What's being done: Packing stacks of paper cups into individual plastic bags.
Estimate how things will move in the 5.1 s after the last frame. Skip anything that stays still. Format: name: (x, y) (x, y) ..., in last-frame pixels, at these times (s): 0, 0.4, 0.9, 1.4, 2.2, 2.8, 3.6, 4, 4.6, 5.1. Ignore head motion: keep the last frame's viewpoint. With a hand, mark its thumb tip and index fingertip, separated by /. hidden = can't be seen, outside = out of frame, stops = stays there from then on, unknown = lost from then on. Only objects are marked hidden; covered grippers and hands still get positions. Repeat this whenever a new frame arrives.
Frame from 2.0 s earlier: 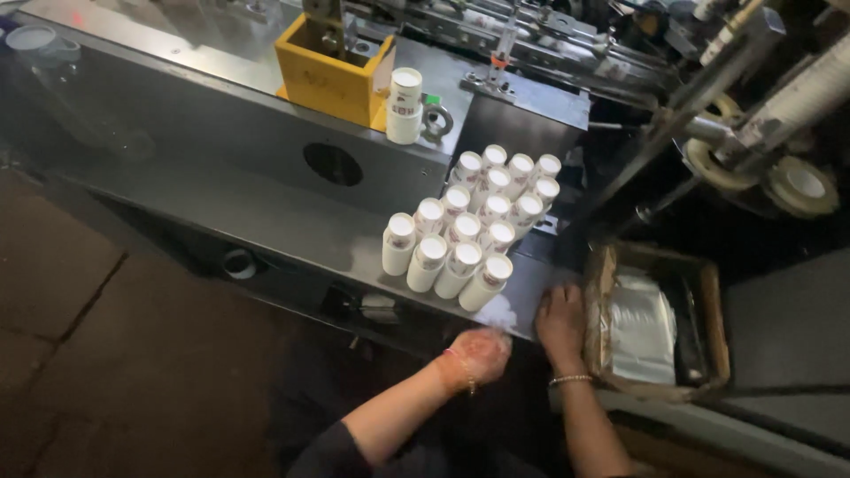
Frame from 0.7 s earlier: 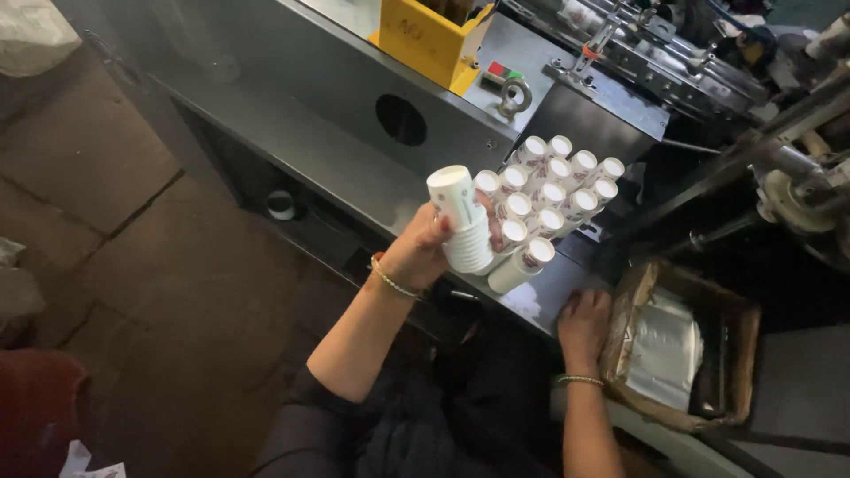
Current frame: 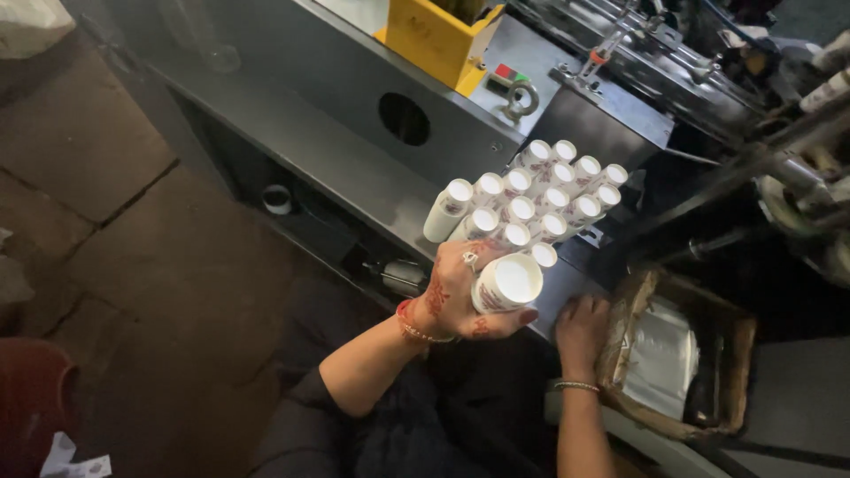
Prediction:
short stack of paper cups: (506, 285) (367, 249) hidden hidden hidden hidden hidden hidden hidden hidden
left hand: (532, 313)/(523, 268) (363, 250)/(359, 249) outside (284, 305)/(295, 312) (449, 366)/(442, 347) (436, 388)/(435, 376) (351, 346)/(340, 337) (386, 407)/(378, 402) (432, 402)/(427, 400) (420, 415)/(430, 402)
right hand: (570, 305)/(580, 299) (578, 300)/(593, 293) (583, 302)/(597, 302) (569, 325)/(575, 318) (507, 392)/(519, 368) (514, 386)/(523, 368) (496, 380)/(503, 360) (493, 380)/(500, 361) stops

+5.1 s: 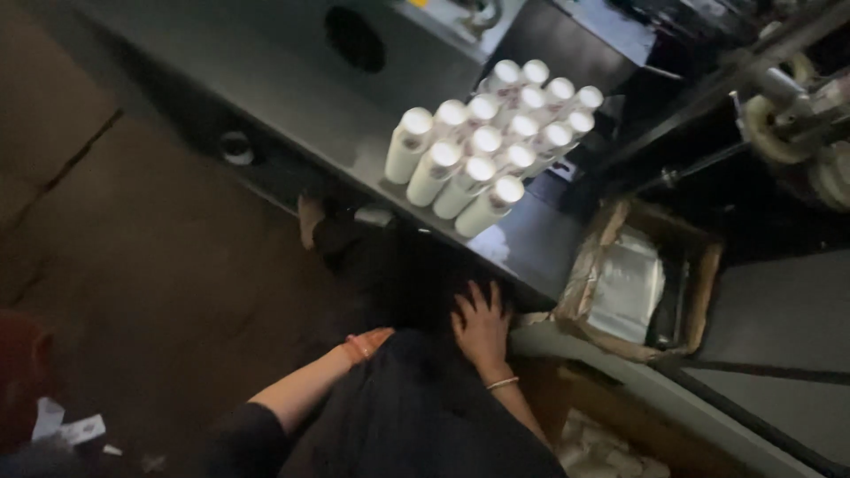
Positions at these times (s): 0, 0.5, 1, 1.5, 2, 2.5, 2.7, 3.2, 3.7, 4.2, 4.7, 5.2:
stack of paper cups: (489, 207) (489, 207) (489, 207) (489, 207) (489, 207) (489, 207) (491, 203) (527, 198) (530, 188) stops
tall stack of paper cups: hidden hidden hidden hidden hidden outside outside (726, 137) (566, 208) (450, 260) (510, 225) (500, 195)
left hand: (392, 348)/(402, 335) (409, 345)/(406, 352) (401, 344)/(405, 346) (394, 343)/(404, 336) (383, 353)/(393, 336) (417, 251)/(414, 255) (473, 237)/(465, 239) (505, 247)/(498, 247) (498, 237)/(495, 238) (403, 182)/(425, 190) (476, 255)/(474, 230) (464, 226)/(459, 230)
right hand: (455, 315)/(461, 296) (449, 315)/(454, 299) (496, 232)/(501, 225) (493, 202)/(499, 194) (494, 210)/(500, 201) outside outside outside unknown

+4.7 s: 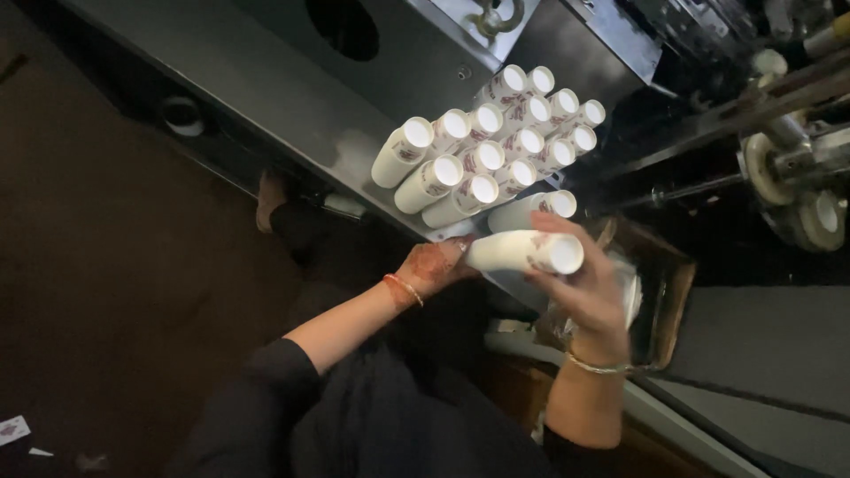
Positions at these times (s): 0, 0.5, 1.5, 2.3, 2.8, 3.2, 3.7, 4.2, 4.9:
stack of paper cups: (531, 210) (531, 210) (531, 210) (531, 210) (531, 210) (544, 214) (523, 239) stops
tall stack of paper cups: (523, 252) (514, 219) (504, 218) stops
small stack of paper cups: hidden hidden (607, 206) (586, 197) stops
clear plastic bag: hidden hidden hidden (598, 289) (527, 307) (470, 329) (498, 320) (490, 342) (546, 246)
left hand: (478, 271)/(477, 245) (471, 244)/(463, 245) (458, 280)/(440, 288) (477, 301)/(465, 303) (525, 293)/(521, 289) (469, 311)/(464, 307) (480, 309)/(500, 295) (481, 291)/(476, 308) (494, 236)/(495, 235)
right hand: (532, 272)/(544, 230) (505, 236)/(526, 197) (572, 207)/(608, 208) (610, 287)/(612, 282) (552, 314)/(547, 308) (552, 224)/(567, 217) (510, 301)/(511, 281) (499, 303)/(495, 306) (555, 240)/(560, 231)

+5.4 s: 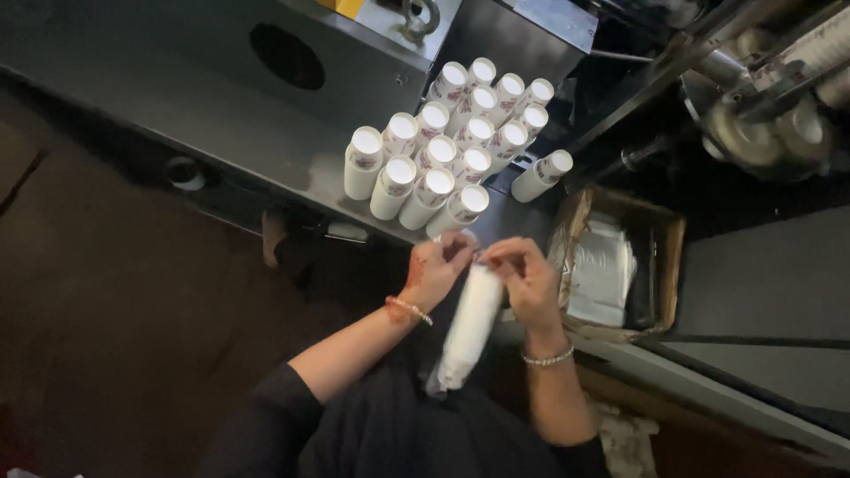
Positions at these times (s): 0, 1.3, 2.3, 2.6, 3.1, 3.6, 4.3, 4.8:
stack of paper cups: (470, 325) (452, 331) (450, 325) (452, 321) (448, 315) (444, 314) (445, 308) (441, 297)
clear plastic bag: (469, 328) (450, 332) (449, 324) (450, 320) (448, 316) (444, 313) (445, 306) (441, 296)
left hand: (470, 253)/(470, 247) (469, 297)/(490, 265) (462, 285)/(482, 254) (459, 279)/(478, 251) (456, 274)/(473, 247) (451, 269)/(466, 242) (450, 264)/(468, 242) (441, 253)/(453, 232)
right hand: (496, 261)/(495, 255) (509, 301)/(508, 289) (487, 307)/(499, 275) (482, 309)/(497, 268) (475, 310)/(492, 260) (463, 320)/(484, 261) (459, 329)/(471, 272) (456, 327)/(467, 278)

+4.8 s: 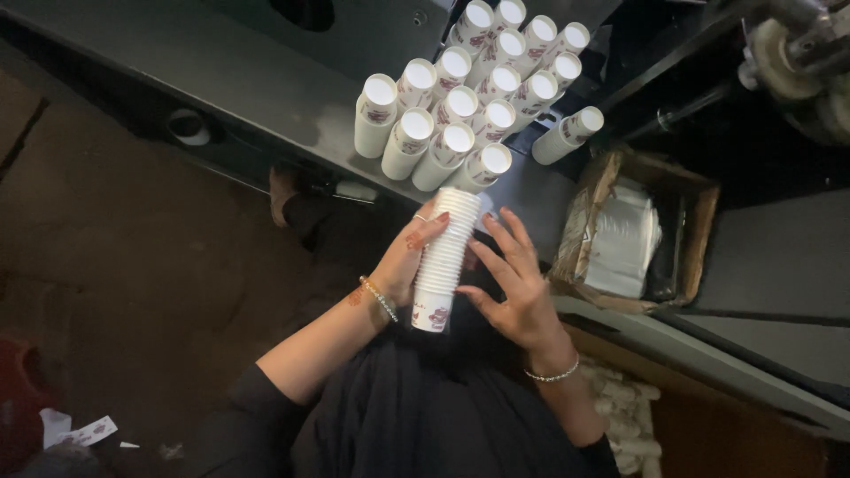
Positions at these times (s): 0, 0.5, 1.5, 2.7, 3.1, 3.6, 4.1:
stack of paper cups: (444, 260) (825, 476) hidden hidden hidden hidden hidden
stack of paper cups: (533, 98) (533, 98) (533, 98) (523, 131) (507, 187) (499, 192) (499, 192)
clear plastic bag: (444, 260) (825, 476) hidden hidden hidden hidden hidden
clear plastic bag: hidden hidden (497, 276) (466, 285) (464, 289) (484, 288) (498, 301)
left hand: (445, 216)/(458, 195) (453, 224)/(470, 229) (484, 240)/(482, 246) (463, 276)/(454, 278) (455, 278)/(457, 278) (475, 271)/(490, 251) (492, 271)/(485, 274)
right hand: (458, 292)/(472, 242) (664, 310)/(615, 283) (519, 281)/(509, 280) (536, 137)/(546, 134) (525, 186)/(538, 187) (482, 274)/(483, 252) (495, 267)/(498, 265)

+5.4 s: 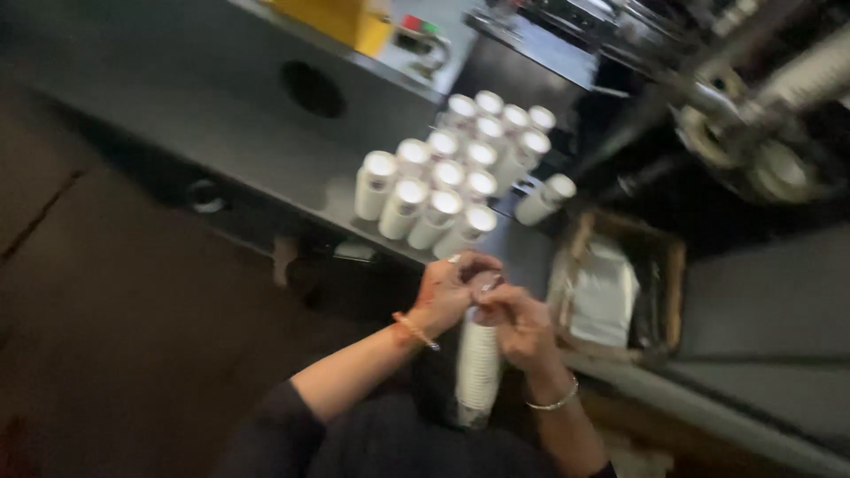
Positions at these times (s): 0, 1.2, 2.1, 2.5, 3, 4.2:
stack of paper cups: (477, 190) (477, 190) (477, 190) (485, 197) (496, 254) (496, 263)
clear plastic bag: hidden (618, 275) (484, 322) (450, 337) (457, 347) (490, 357)
left hand: (490, 279)/(495, 270) (380, 419)/(391, 405) (477, 312)/(478, 311) (454, 326)/(440, 331) (453, 334)/(447, 336) (482, 348)/(476, 342)
right hand: (493, 304)/(491, 300) (596, 293)/(600, 282) (503, 335)/(498, 328) (491, 201)/(502, 190) (510, 256)/(522, 248) (492, 314)/(492, 316)

